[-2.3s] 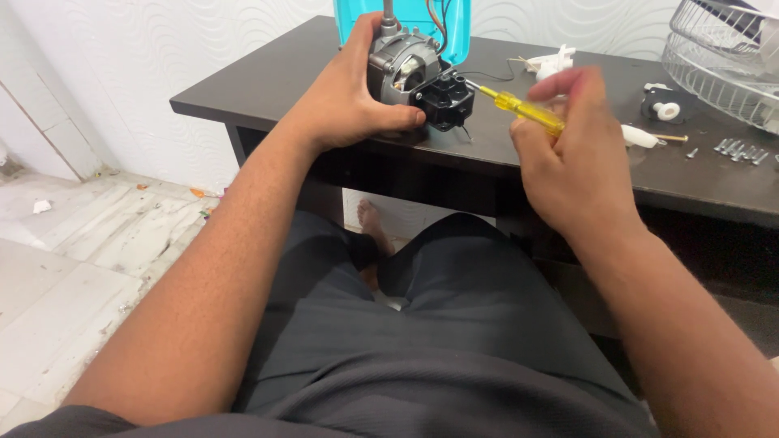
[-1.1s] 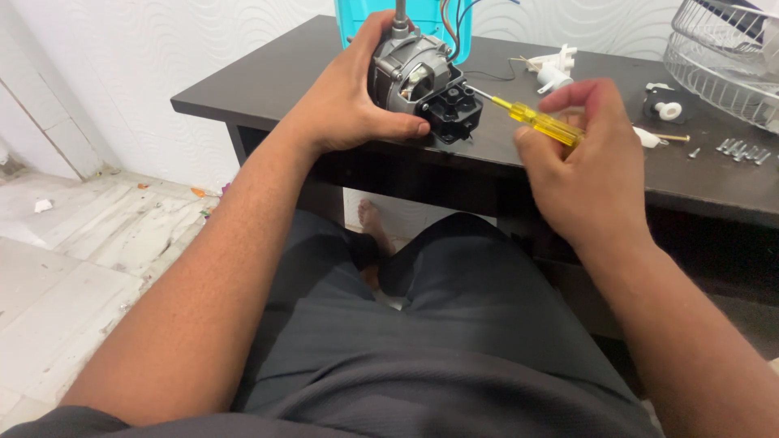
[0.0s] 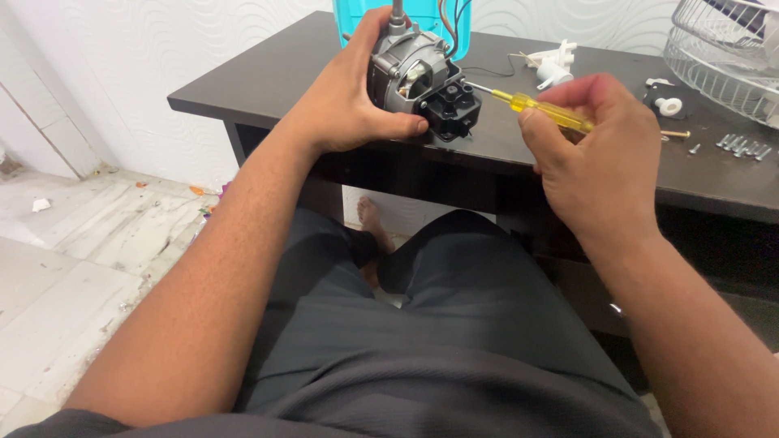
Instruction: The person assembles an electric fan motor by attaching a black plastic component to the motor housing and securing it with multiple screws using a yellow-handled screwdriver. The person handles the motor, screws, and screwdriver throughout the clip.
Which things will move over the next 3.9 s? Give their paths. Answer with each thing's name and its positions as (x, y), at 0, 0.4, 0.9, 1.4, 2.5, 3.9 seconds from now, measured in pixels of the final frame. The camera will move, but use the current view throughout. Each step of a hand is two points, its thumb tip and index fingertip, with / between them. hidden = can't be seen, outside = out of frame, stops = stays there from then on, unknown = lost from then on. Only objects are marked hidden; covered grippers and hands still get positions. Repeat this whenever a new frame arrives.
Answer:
metal fan motor with black plastic gearbox: (415, 74) (416, 75) (419, 76) (424, 81) (442, 91) (431, 84)
yellow-handled screwdriver: (529, 106) (530, 110) (525, 106) (534, 118) (538, 135) (505, 78)
left hand: (417, 131)/(398, 9) (420, 130)/(400, 12) (420, 132)/(401, 12) (428, 134)/(402, 16) (433, 139)/(431, 15) (439, 150)/(412, 11)
right hand: (530, 112)/(546, 114) (526, 104)/(549, 104) (531, 104)/(538, 118) (538, 122)/(564, 117) (546, 132)/(549, 150) (467, 134)/(492, 84)

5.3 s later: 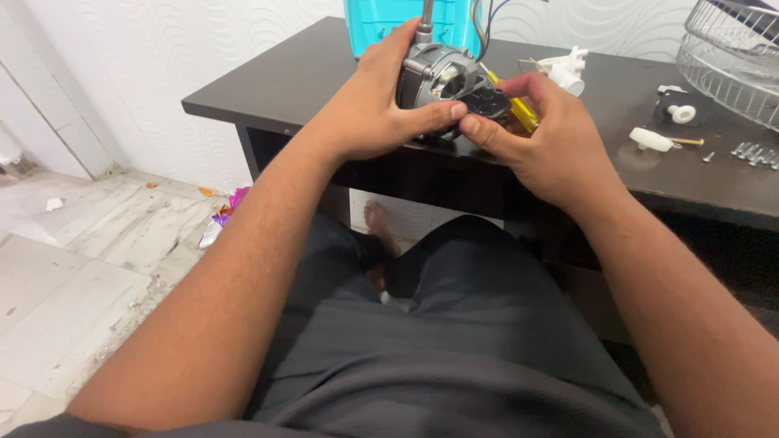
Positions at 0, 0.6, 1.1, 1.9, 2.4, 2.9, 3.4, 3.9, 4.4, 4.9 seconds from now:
metal fan motor with black plastic gearbox: (443, 83) (461, 78) (442, 79) (451, 75) (452, 73) (448, 76) (445, 68) (460, 75) (465, 83) (466, 85)
yellow-handled screwdriver: (516, 106) (520, 103) (487, 82) (534, 97) hidden hidden hidden (504, 68) (514, 85) (515, 105)
left hand: (454, 120)/(414, 13) (507, 96)/(473, 45) (470, 89)/(461, 43) (478, 97)/(479, 56) (478, 95)/(477, 53) (480, 98)/(470, 49) (479, 96)/(469, 36) (495, 107)/(484, 43) (497, 127)/(493, 59) (499, 129)/(496, 62)
right hand: (465, 126)/(497, 98) (471, 130)/(494, 101) (491, 100)/(480, 98) (487, 89)/(491, 110) (489, 88)/(492, 104) (491, 86)/(491, 107) (495, 73)/(493, 97) (503, 80)/(500, 93) (501, 97)/(501, 103) (500, 92)/(501, 103)

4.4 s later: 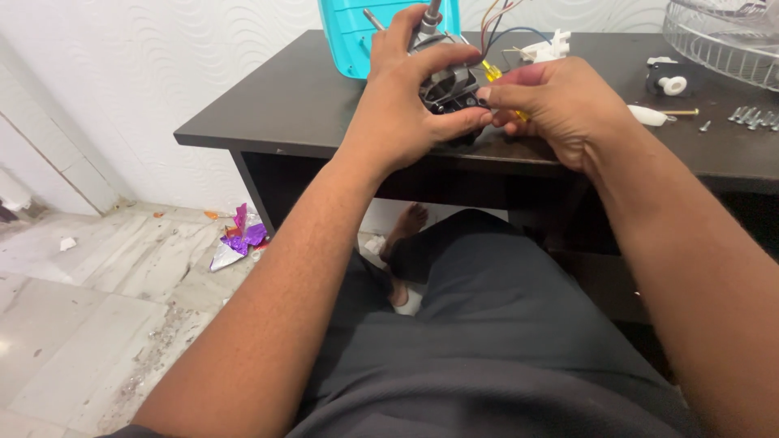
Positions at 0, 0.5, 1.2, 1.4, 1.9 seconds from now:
yellow-handled screwdriver: (498, 80) (502, 100) (504, 95) (505, 99) (505, 103)

